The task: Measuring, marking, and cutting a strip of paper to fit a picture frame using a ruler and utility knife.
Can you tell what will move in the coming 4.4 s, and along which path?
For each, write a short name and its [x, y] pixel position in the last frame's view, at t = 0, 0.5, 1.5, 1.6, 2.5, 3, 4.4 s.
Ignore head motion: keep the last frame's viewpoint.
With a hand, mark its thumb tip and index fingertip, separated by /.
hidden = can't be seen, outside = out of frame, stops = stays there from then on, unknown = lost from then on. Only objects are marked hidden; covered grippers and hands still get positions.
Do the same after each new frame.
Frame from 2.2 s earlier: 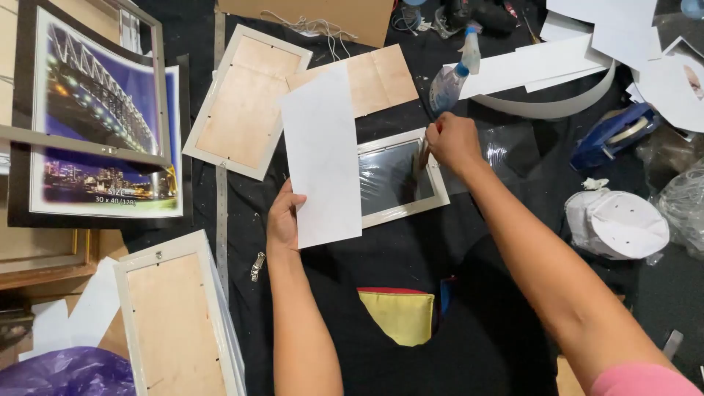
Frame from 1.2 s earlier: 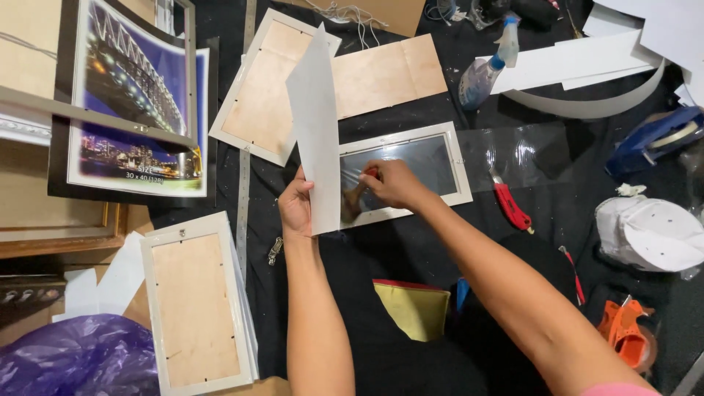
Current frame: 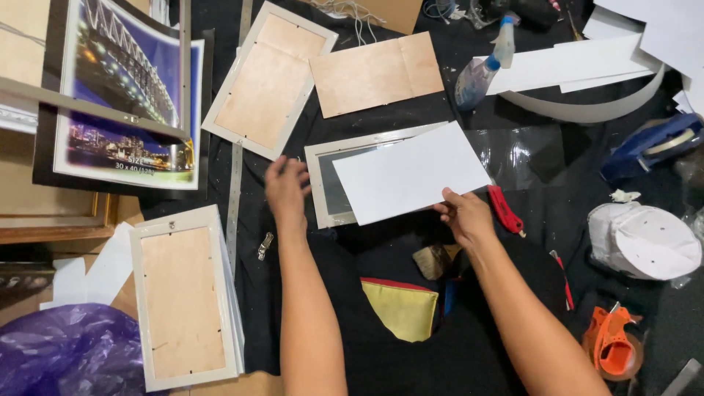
white rectangular paper sheet: [411, 173] [382, 178] [383, 173] stops
long white paper strip: [592, 111] [592, 111] [592, 111] [592, 111] [592, 111] [595, 108] [403, 229]
left hand: [295, 162]/[285, 158] [337, 182]/[324, 171] [381, 253]/[385, 205] [381, 253]/[385, 205] [390, 194]/[376, 160] [398, 181]/[388, 155] [265, 198]/[264, 192]
right hand: [443, 189]/[447, 192] [407, 197]/[413, 204] [415, 223]/[410, 193] [414, 224]/[409, 193] [489, 153]/[501, 135] [641, 111]/[636, 115] [543, 250]/[520, 231]

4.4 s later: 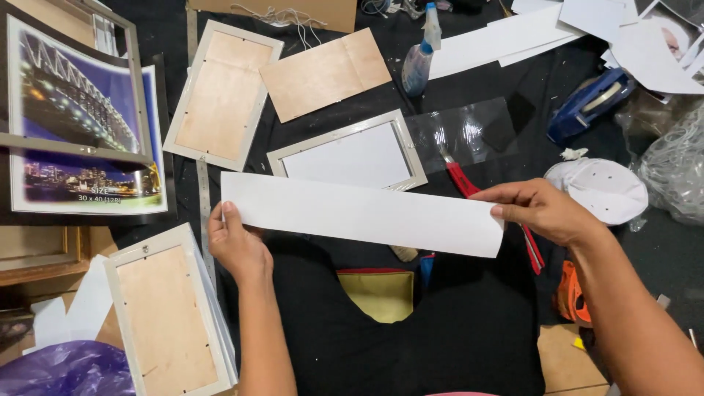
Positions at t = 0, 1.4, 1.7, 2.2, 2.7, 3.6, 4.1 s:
long white paper strip: [363, 215] [435, 205] [404, 221] [358, 221] [386, 218] [334, 236] [382, 221]
left hand: [225, 205]/[225, 200] [304, 225]/[315, 230] [301, 231]/[289, 230] [300, 160]/[292, 143] [267, 177]/[253, 179] [283, 189]/[279, 195] [289, 194]/[279, 200]
right hand: [492, 212]/[471, 199] [565, 197]/[550, 190] [528, 204]/[518, 196] [382, 219]/[378, 210] [389, 197]/[389, 195] [330, 212]/[335, 212] [378, 193]/[382, 192]

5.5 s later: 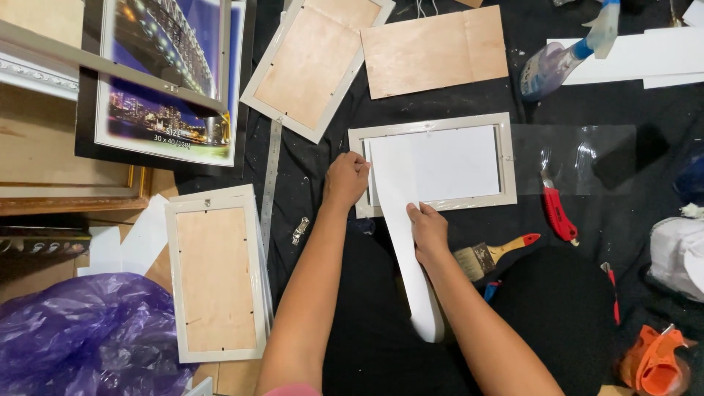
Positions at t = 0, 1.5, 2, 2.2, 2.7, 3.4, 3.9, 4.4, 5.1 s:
long white paper strip: [404, 233] [410, 235] [450, 210] [474, 206] [550, 196] [416, 205] [400, 189] [385, 238] [419, 323]
left hand: [365, 164]/[363, 164] [367, 156]/[360, 159] [469, 196]/[467, 187] [496, 201]/[497, 192] [618, 222]/[607, 201] [432, 200]/[427, 191] [418, 192]/[414, 181] [427, 255]/[429, 239] [487, 298]/[458, 285]
right hand: [409, 204]/[412, 203] [416, 202]/[419, 200] [492, 197]/[489, 187] [527, 242]/[523, 226] outside [556, 240]/[553, 211] [506, 256]/[501, 237] outside outside

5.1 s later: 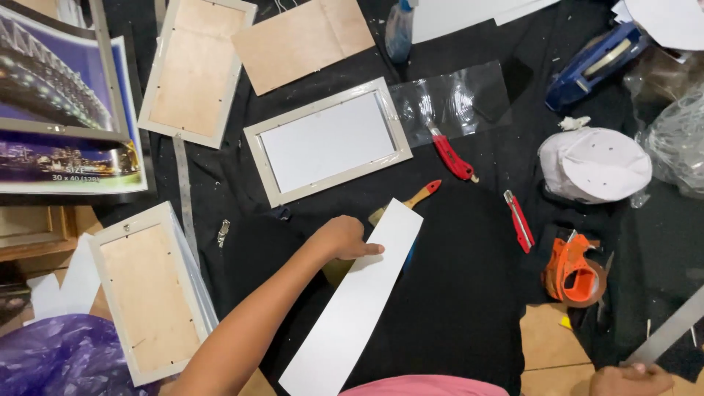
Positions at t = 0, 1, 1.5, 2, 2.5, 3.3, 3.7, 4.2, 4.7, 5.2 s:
long white paper strip: [356, 297] [370, 296] [370, 296] [370, 296] [370, 296] [370, 296] [370, 296] [370, 296] [359, 292] [355, 268]
long steel ruler: [660, 341] [330, 231] [335, 219] [341, 201] [344, 197] [341, 195] [352, 201] [343, 198] [441, 165] [524, 255]
left hand: [386, 252]/[350, 246] [328, 142]/[318, 129] [327, 148]/[321, 137] [333, 145]/[324, 136] [332, 146]/[324, 136] [324, 144]/[319, 126] [317, 146]/[302, 124] [315, 148]/[307, 130] [378, 202]/[346, 210] [370, 190]/[374, 184]
right hand: [642, 365]/[639, 367] [361, 248]/[367, 222] [358, 233]/[365, 214] [360, 223]/[366, 206] [361, 221]/[368, 205] [359, 218]/[367, 203] [359, 219]/[367, 204] [355, 215]/[364, 196] [446, 163]/[445, 154] [535, 266]/[528, 257]

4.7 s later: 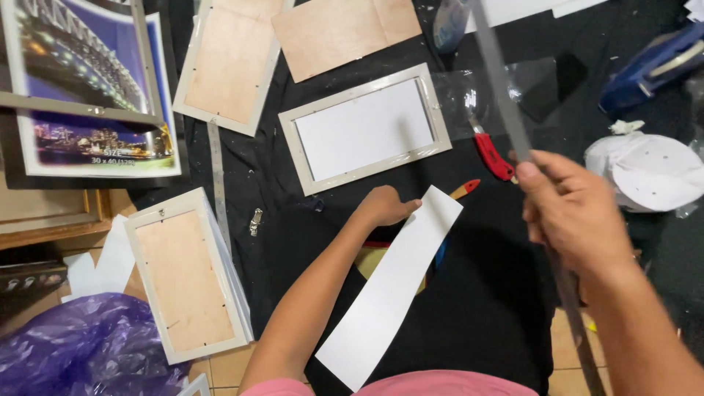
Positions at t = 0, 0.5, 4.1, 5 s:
long white paper strip: [391, 286] [393, 265] outside outside
long steel ruler: [536, 181] [577, 265] outside outside
white round cap: [646, 172] [646, 172] [646, 172] [620, 158]
left hand: [421, 200]/[389, 207] [422, 190]/[424, 184] [375, 188]/[353, 171] [603, 178]/[609, 146]
right hand: [519, 172]/[514, 161] [589, 277]/[580, 267] outside outside

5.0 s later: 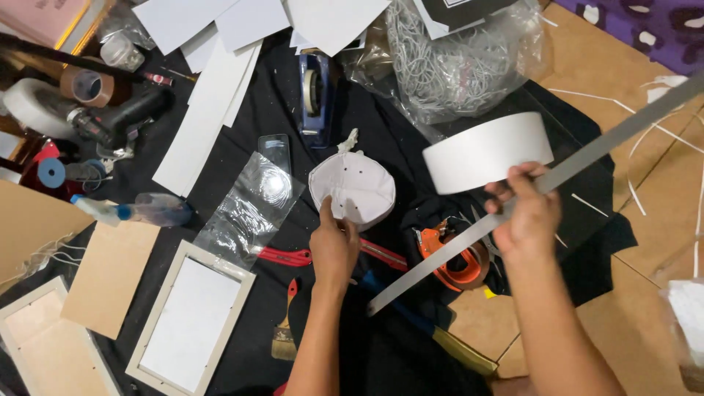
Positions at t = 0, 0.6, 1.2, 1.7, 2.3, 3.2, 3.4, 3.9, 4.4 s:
long white paper strip: [486, 152] [453, 148] [409, 156] [425, 152] [425, 152] [422, 152] [418, 152] [416, 164] [416, 157]
long steel ruler: [533, 189] [544, 205] [515, 227] [514, 222] [514, 222] [516, 248] [510, 245] [507, 241] [517, 241]
large red utility knife: [283, 256] [283, 256] [283, 256] [283, 256] [284, 256] [541, 215] [530, 204] [517, 209] [514, 217]
left hand: [345, 226]/[327, 200] [411, 177]/[444, 141] [376, 182]/[388, 153] [361, 200]/[333, 174] [290, 248]/[285, 270] [462, 190]/[469, 168] [459, 187]/[463, 162] [476, 181]/[456, 161] [489, 177]/[472, 142]
right hand: [513, 169]/[523, 170] [560, 182]/[542, 173] [506, 236]/[520, 216] [379, 262]/[383, 247] [321, 265]/[316, 260] [519, 215]/[541, 215] [508, 208]/[533, 211] [501, 211]/[526, 216] [512, 215]/[523, 219]

